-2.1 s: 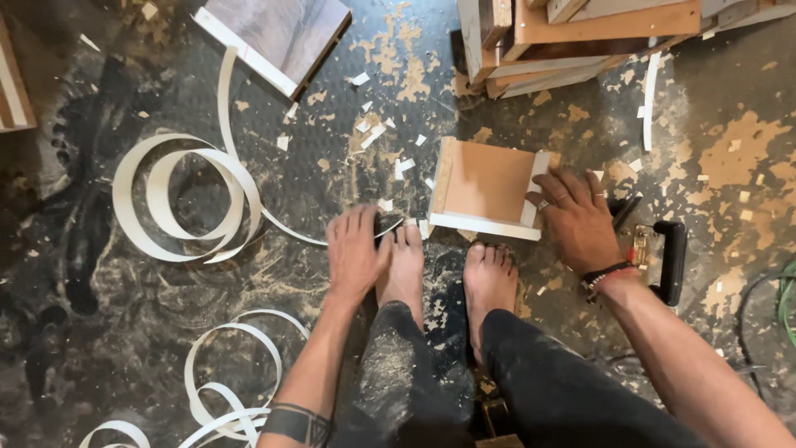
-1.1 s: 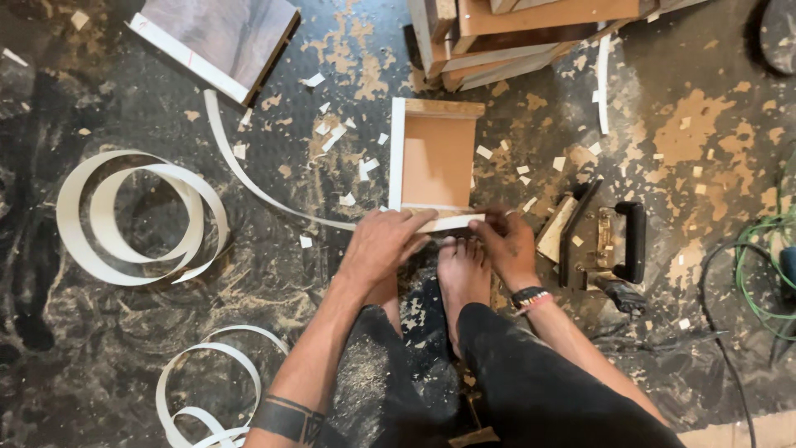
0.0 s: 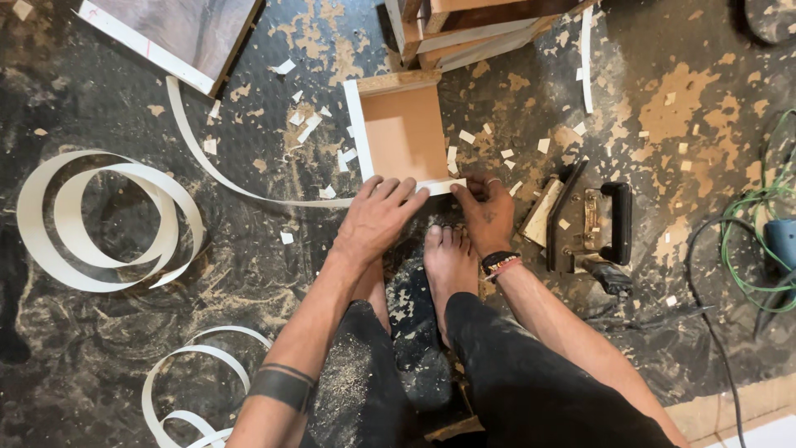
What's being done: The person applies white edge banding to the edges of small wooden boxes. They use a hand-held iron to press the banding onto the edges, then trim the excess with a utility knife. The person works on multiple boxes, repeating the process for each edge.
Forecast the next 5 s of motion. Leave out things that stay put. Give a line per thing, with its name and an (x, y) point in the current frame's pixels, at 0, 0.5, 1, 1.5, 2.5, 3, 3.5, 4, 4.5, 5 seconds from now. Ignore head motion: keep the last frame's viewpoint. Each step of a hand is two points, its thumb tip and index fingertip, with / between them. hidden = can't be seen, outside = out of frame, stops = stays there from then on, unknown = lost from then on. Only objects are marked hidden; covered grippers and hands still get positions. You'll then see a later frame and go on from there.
white edge banding strip: (252, 197) (255, 203) (257, 207) (256, 206) (244, 204) (229, 205) (223, 200) (226, 207) (214, 223) (212, 210)
black-handled clothes iron: (591, 223) (591, 223) (591, 223) (585, 229) (449, 190) (410, 196) (401, 197) (403, 198) (401, 201) (449, 192)
left hand: (402, 210)/(419, 189) (402, 205)/(414, 191) (406, 213)/(415, 199) (404, 216)/(416, 203) (399, 213)/(411, 193) (369, 202)/(366, 202) (370, 199)/(366, 188) (368, 220)/(380, 196) (347, 239)/(345, 215) (385, 215)/(392, 195)
right hand: (454, 181)/(465, 169) (473, 195)/(481, 186) (430, 216)/(440, 212) (526, 199)/(527, 204) (460, 168)/(478, 160) (419, 172)/(432, 161) (409, 174)/(428, 158) (409, 175)/(427, 158) (403, 177)/(422, 164) (455, 167)/(475, 151)

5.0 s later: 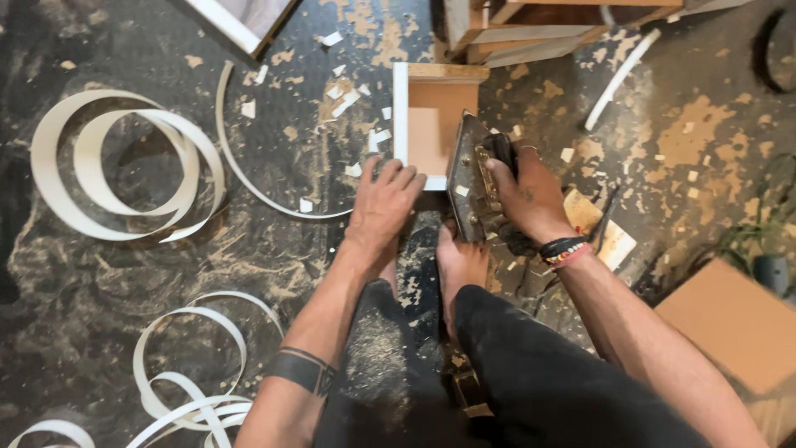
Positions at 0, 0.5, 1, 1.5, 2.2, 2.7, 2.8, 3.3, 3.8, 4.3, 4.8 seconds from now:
small wooden box with white edges: (437, 124) (437, 124) (437, 124) (437, 124) (437, 124) (436, 108) (433, 108) (435, 119) (436, 113) (436, 122) (438, 124)
black-handled clothes iron: (483, 178) (605, 239) (580, 222) (588, 258) (596, 244) (600, 235) stops
left hand: (410, 195)/(421, 177) (410, 191)/(423, 173) (412, 188)/(421, 171) (407, 187)/(417, 172) (404, 193)/(415, 175) (408, 167)/(380, 125) (405, 170)/(383, 130) (406, 177)/(396, 140) (421, 209)/(426, 158) stops
right hand: (489, 156)/(508, 143) (619, 210)/(632, 218) (600, 187)/(606, 177) (634, 223)/(649, 224) (613, 217)/(629, 208) (406, 133)/(414, 134) (397, 134)/(408, 137) (471, 142)/(472, 141) (441, 163)/(449, 127) (478, 169)/(478, 167) (484, 176)/(479, 175)

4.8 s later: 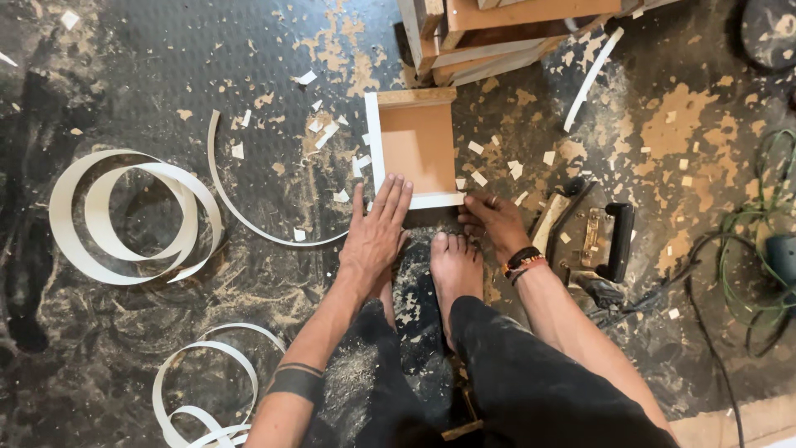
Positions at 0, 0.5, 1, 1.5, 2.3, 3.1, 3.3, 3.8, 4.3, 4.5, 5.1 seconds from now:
small wooden box with white edges: (413, 147) (414, 146) (413, 165) (431, 156) (395, 145) (406, 135) (404, 135) (406, 138) stops
white edge banding strip: (243, 221) (243, 221) (243, 221) (243, 221) (232, 205) (291, 203) (295, 200) (304, 210) (307, 222) stops
black-handled clothes iron: (592, 238) (592, 238) (592, 238) (592, 238) (592, 238) (592, 238) (592, 238) (592, 238) (592, 238) (593, 240) (531, 212)
left hand: (409, 232)/(408, 181) (421, 216)/(402, 169) (370, 184)/(359, 178) (387, 133)/(394, 92) (347, 241)/(346, 229) (416, 195)/(422, 185) (418, 202)/(421, 184) (407, 207)/(414, 186) (414, 211)/(418, 192) (414, 212)/(419, 194) (419, 215)/(422, 201)
right hand: (463, 191)/(459, 190) (471, 191)/(477, 200) (434, 238)/(438, 217) (449, 201)/(456, 194) (446, 150)/(468, 125) (440, 204)/(443, 184) (448, 196)/(450, 180) (454, 196)/(453, 179) (597, 222)/(612, 204) (635, 227)/(641, 223) (544, 188)/(543, 187)

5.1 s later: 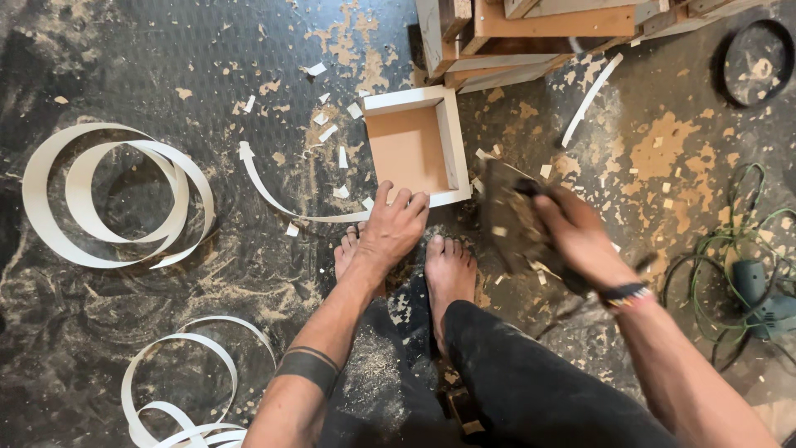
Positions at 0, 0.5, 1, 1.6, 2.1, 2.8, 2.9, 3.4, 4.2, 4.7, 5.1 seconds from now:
white edge banding strip: (311, 219) (308, 219) (283, 216) (282, 219) (281, 242) (247, 230) stops
black-handled clothes iron: (525, 221) (464, 199) (434, 206) (416, 208) (415, 207) (426, 205) (438, 200) (575, 292) (576, 246) (577, 246) (574, 240)
left hand: (418, 217)/(421, 203) (409, 217)/(423, 195) (388, 214)/(383, 211) (387, 208)/(384, 211) (387, 220)/(391, 206) (379, 233)/(377, 208) (393, 227)/(388, 203) (386, 228)/(396, 211) (386, 225)/(394, 203) (393, 223)/(398, 204) (396, 215)/(395, 201)
right hand: (542, 199)/(540, 198) (473, 176)/(486, 179) (439, 182)/(452, 175) (419, 187)/(435, 181) (416, 186)/(434, 181) (429, 183)/(441, 181) (442, 178)/(454, 180) (574, 272)/(590, 264) (594, 218)/(587, 229) (609, 207)/(624, 203) (474, 193)/(474, 181)

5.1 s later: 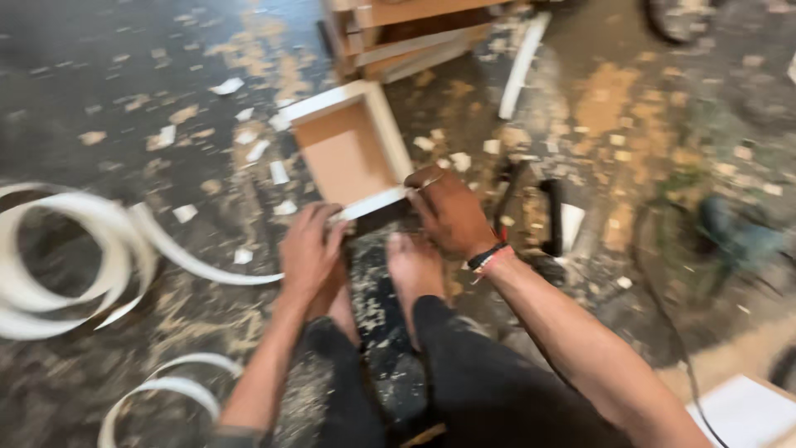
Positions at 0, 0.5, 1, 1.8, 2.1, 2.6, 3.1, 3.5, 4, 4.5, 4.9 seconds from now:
small wooden box with white edges: (347, 149) (341, 136) (347, 146) (347, 149) (343, 148) (337, 157) (258, 156) (181, 21) stops
small wooden box with raw edges: hidden hidden hidden hidden hidden hidden hidden hidden hidden outside (387, 186)
white edge banding strip: (193, 265) (193, 265) (193, 265) (193, 265) (193, 265) (193, 265) (193, 265) (193, 265) (193, 265) (193, 265) (200, 288)
left hand: (342, 223)/(339, 209) (336, 213)/(334, 208) (357, 224)/(353, 194) (348, 246)/(353, 205) (341, 248)/(333, 208) (342, 241)/(335, 209) (285, 218)/(275, 202) (265, 204)/(261, 193) (287, 267)/(286, 253) (310, 262)/(304, 240) (302, 277)/(298, 258)
right hand: (409, 189)/(408, 177) (326, 198)/(307, 154) (386, 181)/(397, 139) (390, 183)/(402, 146) (371, 234)/(346, 192) (393, 236)/(393, 188) (411, 217)/(421, 174) (433, 207)/(433, 193) (417, 186)/(420, 173) (392, 246)/(398, 216) (455, 172)/(472, 170)

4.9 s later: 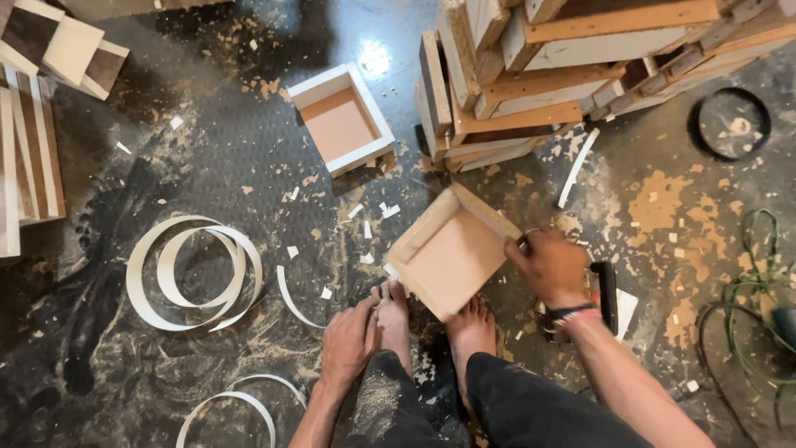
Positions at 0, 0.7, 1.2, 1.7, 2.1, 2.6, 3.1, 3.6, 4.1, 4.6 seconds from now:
small wooden box with raw edges: (454, 251) (415, 232) (425, 220) stops
white edge banding strip: (296, 311) (355, 290) (375, 273) (374, 267) (377, 273) (382, 273) (380, 275) (376, 276) (349, 283) (345, 284)
black-handled clothes iron: (591, 296) (591, 296) (591, 296) (591, 296) (591, 296) (591, 296) (572, 295) (488, 262) (452, 265) (461, 263)
left hand: (375, 316)/(374, 300) (422, 287)/(427, 276) (439, 268)/(442, 261) (431, 276)/(437, 262) (429, 276)/(435, 264) (431, 275)/(441, 263) (433, 275)/(443, 262) (431, 275)/(443, 262) (415, 281)/(416, 268) (408, 279)/(411, 269)
right hand: (512, 247)/(528, 248) (462, 280)/(462, 257) (451, 279)/(457, 256) (465, 271)/(464, 258) (472, 271)/(474, 258) (559, 271)/(576, 253) (587, 273)/(583, 282) (494, 238)/(505, 233) (451, 242)/(466, 241) (464, 239)/(478, 239)

